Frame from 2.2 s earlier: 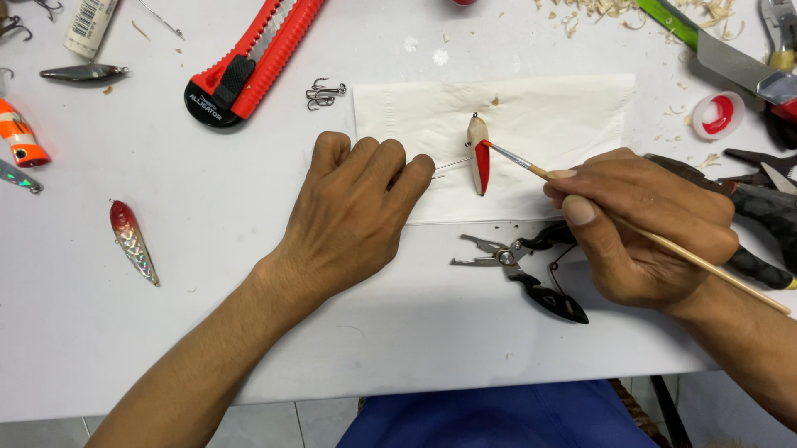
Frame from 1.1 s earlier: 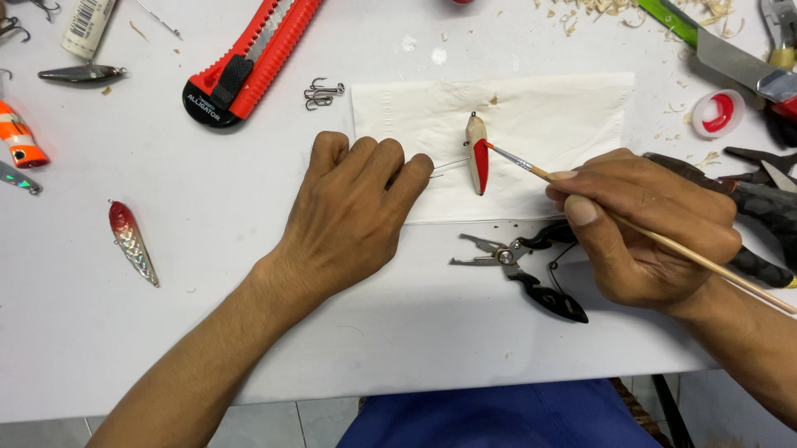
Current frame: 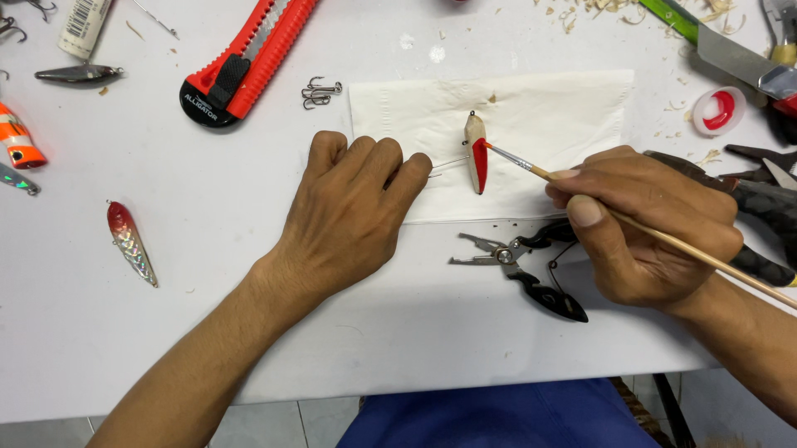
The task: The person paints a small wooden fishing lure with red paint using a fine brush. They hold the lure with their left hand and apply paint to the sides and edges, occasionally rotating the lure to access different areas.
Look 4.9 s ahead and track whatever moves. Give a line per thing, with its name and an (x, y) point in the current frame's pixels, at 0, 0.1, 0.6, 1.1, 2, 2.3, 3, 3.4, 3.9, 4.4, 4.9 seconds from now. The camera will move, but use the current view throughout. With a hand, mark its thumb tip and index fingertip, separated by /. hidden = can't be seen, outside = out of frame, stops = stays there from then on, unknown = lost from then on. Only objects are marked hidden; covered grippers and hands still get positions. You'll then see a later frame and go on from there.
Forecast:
red and cream wooden lure on a wire: (477, 153) (477, 153) (476, 154) (477, 154) (336, 108) (370, 116) (433, 158) (424, 138) (442, 145) (404, 104) (415, 136)
fine wooden-handled paintbrush: (643, 227) (643, 228) (644, 230) (650, 240) (796, 176) (786, 166) (791, 158) (772, 158) (750, 164) outside outside
left hand: (368, 175)/(404, 176) (368, 175)/(404, 179) (368, 176)/(404, 178) (368, 175)/(404, 176) (357, 158)/(350, 168) (387, 174)/(373, 200) (408, 198)/(369, 240) (398, 189)/(369, 230) (403, 190)/(377, 218) (365, 154)/(342, 164) (371, 177)/(379, 195)
right hand: (579, 193)/(563, 176) (577, 193)/(565, 176) (577, 196)/(562, 185) (581, 219)/(567, 215) (750, 142)/(708, 99) (709, 123)/(683, 96) (706, 119)/(683, 100) (687, 121)/(665, 106) (669, 131)/(648, 116) (665, 38)/(665, 10) outside

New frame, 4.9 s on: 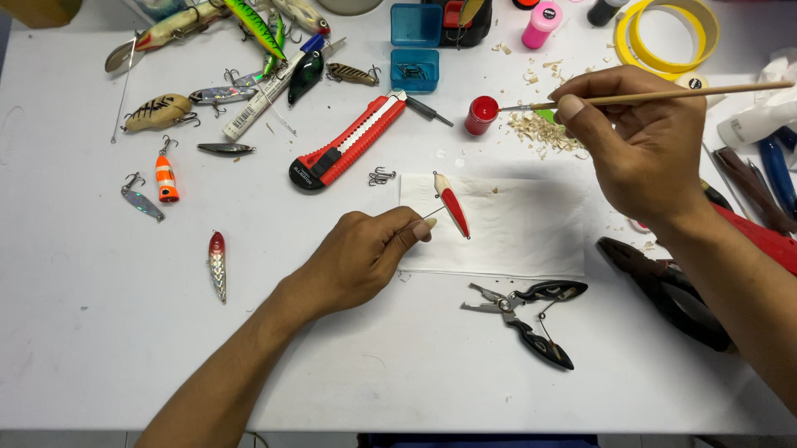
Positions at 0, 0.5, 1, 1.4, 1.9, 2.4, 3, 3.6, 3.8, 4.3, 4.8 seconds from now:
red and cream wooden lure on a wire: (452, 205) (457, 205) (462, 211) (456, 208) (458, 207) (458, 206) (458, 206) (473, 220) (475, 227) (481, 233) (485, 221)
fine wooden-handled paintbrush: (648, 97) (619, 76) (618, 73) (610, 69) (595, 69) (593, 70) (636, 63) (689, 197) (695, 225) (663, 284) (627, 284)
left hand: (421, 227)/(420, 244) (423, 222)/(415, 231) (424, 224)/(427, 229) (427, 224)/(431, 221) (428, 222)/(432, 219) (429, 223)/(431, 220) (431, 221)/(433, 219) (436, 225)/(433, 225) (424, 223)/(433, 228) (438, 236)/(437, 243) (411, 236)/(436, 235)
right hand: (564, 100)/(559, 98) (545, 89)/(541, 87) (543, 84)/(539, 80) (542, 86)/(534, 92) (533, 85)/(527, 92) (531, 86)/(525, 93) (552, 78)/(546, 77) (651, 200)/(640, 186) (660, 228)/(647, 215) (623, 278)/(612, 260) (577, 261)/(561, 251)

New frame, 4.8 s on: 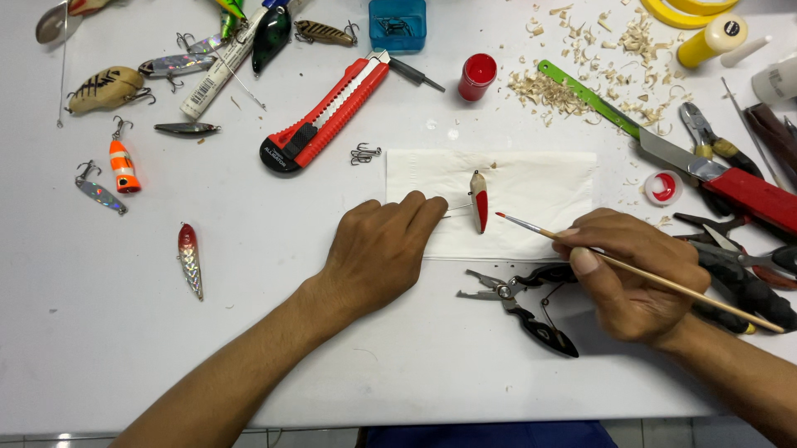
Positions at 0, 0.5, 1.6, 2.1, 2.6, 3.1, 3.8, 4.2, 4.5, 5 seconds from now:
fine wooden-handled paintbrush: (640, 273) (617, 276) (613, 274) (613, 273) (614, 273) (616, 275) (617, 276) (614, 272) stops
right hand: (583, 247)/(565, 235) (558, 248)/(550, 240) (556, 245)/(545, 240) (558, 244)/(548, 237) (558, 246)/(548, 241) (555, 247)/(546, 245) (554, 249)/(544, 246) (558, 245)/(547, 240) stops

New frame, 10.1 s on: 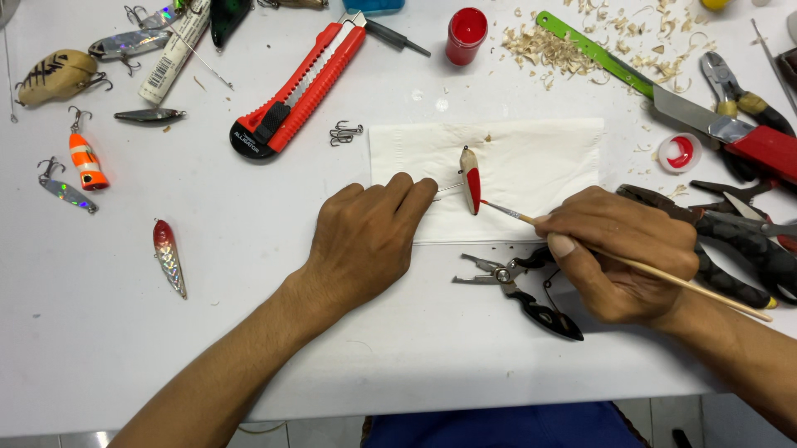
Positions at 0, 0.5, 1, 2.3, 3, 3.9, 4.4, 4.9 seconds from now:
fine wooden-handled paintbrush: (626, 261) (627, 264) (625, 265) (625, 266) (624, 265) (606, 248) (607, 249) (614, 254)
right hand: (555, 230)/(544, 224) (552, 235)/(543, 231) (551, 236)/(542, 235) (550, 236)/(536, 235) (551, 236)/(541, 232) (548, 215)/(541, 207) (546, 218)/(538, 207) (548, 226)/(538, 220)

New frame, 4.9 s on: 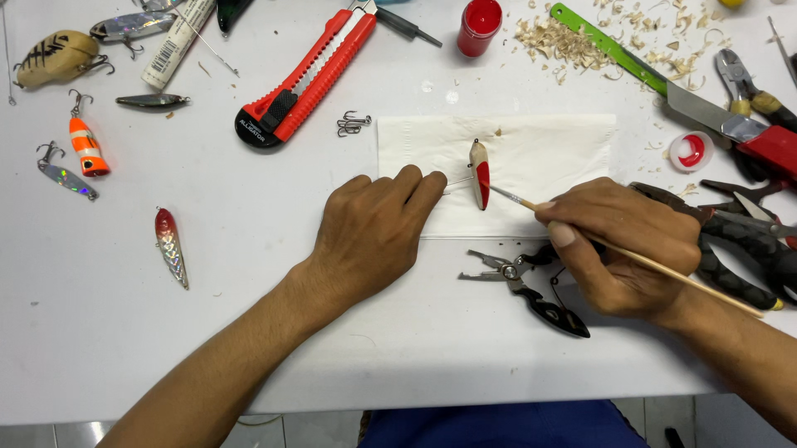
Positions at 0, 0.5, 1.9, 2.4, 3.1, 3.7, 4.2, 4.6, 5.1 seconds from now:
red and cream wooden lure on a wire: (479, 174) (480, 174) (481, 176) (480, 175) (480, 175) (450, 144) (445, 154) (452, 163) (437, 168)
fine wooden-handled paintbrush: (625, 251) (638, 251) (621, 245) (631, 245) (643, 258) (751, 123) (699, 11) outside outside
left hand: (394, 195)/(423, 193) (389, 197)/(423, 195) (389, 197)/(423, 195) (388, 197)/(421, 197) (386, 200)/(421, 198) (391, 170)/(409, 176) (397, 185)/(381, 220) (407, 201)/(396, 224) (424, 220)/(384, 248)
right hand: (558, 222)/(548, 216) (566, 220)/(555, 216) (560, 213)/(547, 202) (567, 214)/(556, 203) (563, 229)/(553, 226) (735, 110)/(693, 89) outside outside outside

